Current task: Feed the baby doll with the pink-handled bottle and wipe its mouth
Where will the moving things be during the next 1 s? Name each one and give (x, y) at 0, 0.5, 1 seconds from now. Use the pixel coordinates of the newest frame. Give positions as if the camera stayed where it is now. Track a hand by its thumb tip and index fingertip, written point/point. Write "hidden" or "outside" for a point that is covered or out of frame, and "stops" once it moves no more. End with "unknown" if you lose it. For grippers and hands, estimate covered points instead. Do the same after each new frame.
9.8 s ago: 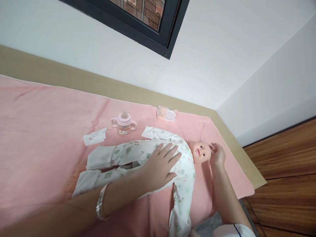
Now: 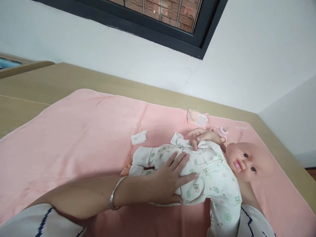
baby doll in white patterned onesie: (195, 174) (193, 171) (189, 172)
left hand: (184, 205)/(196, 174) (182, 207)/(196, 174) (144, 135)/(143, 135)

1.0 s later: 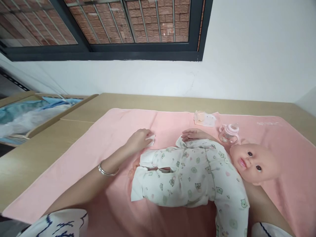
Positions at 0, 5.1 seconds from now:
white folded tissue: (151, 139) (160, 132)
right hand: (225, 171)/(207, 150) (230, 131)/(228, 134)

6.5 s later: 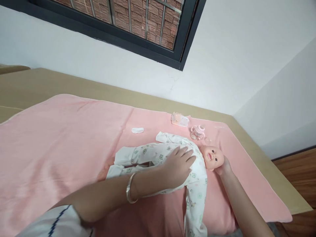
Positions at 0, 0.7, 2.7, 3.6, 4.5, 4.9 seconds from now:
left hand: (191, 169)/(195, 159) (179, 173)/(184, 160) unknown
right hand: (216, 149)/(212, 150) (219, 147)/(218, 147) (205, 139)/(206, 139) stops

